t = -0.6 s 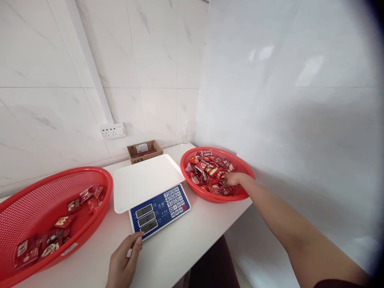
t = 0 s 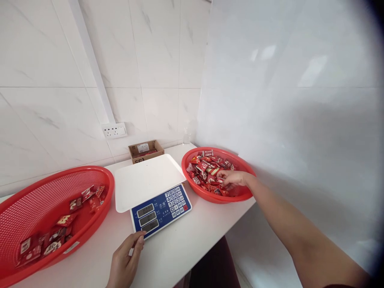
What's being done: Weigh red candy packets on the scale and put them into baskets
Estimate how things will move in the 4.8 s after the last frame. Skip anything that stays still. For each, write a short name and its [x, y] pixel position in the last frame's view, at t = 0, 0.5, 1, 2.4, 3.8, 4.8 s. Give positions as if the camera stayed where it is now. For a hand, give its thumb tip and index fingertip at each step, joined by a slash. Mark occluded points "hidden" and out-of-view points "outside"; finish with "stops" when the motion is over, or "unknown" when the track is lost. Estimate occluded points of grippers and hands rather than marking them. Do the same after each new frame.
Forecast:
red and white candy packet: hidden hidden hidden hidden [170, 170] [147, 175]
right hand: [221, 188]/[216, 179] [221, 173]/[219, 165] [219, 170]/[218, 169] [222, 196]/[214, 190] [161, 161]/[162, 161] [221, 196]/[221, 185]

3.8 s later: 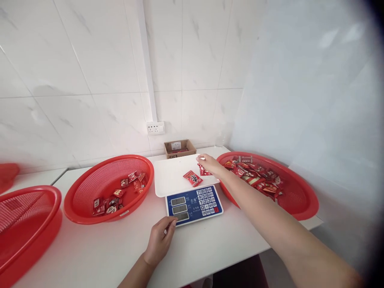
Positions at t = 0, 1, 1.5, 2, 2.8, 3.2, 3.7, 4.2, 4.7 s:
red and white candy packet: [204, 169] [181, 169] stops
handful of small orange and red candies: hidden hidden hidden hidden hidden hidden hidden [265, 188] [205, 166]
right hand: [196, 158]/[196, 159] [259, 207]/[260, 196] [265, 206]/[259, 200] [265, 204]/[255, 195] [264, 212]/[251, 195] [267, 207]/[255, 200] [264, 211]/[253, 200] [269, 196]/[262, 191] [201, 169]/[199, 163]

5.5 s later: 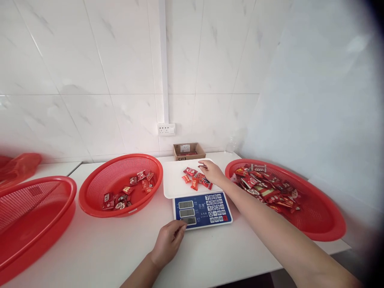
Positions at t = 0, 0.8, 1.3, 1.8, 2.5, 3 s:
left hand: [184, 225]/[188, 229] [184, 226]/[188, 229] [188, 230]/[191, 231] [188, 229]/[190, 231] [184, 226]/[188, 228] [189, 232]/[193, 236]
right hand: [201, 166]/[196, 162] [221, 167]/[218, 165] [283, 225]/[274, 218] [275, 188]/[274, 188] [219, 171]/[214, 168] [264, 214]/[265, 216]

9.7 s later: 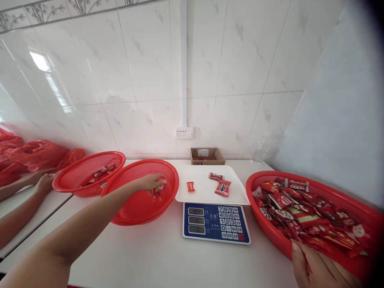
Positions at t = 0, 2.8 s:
left hand: [166, 182]/[165, 180] [161, 190]/[159, 184]

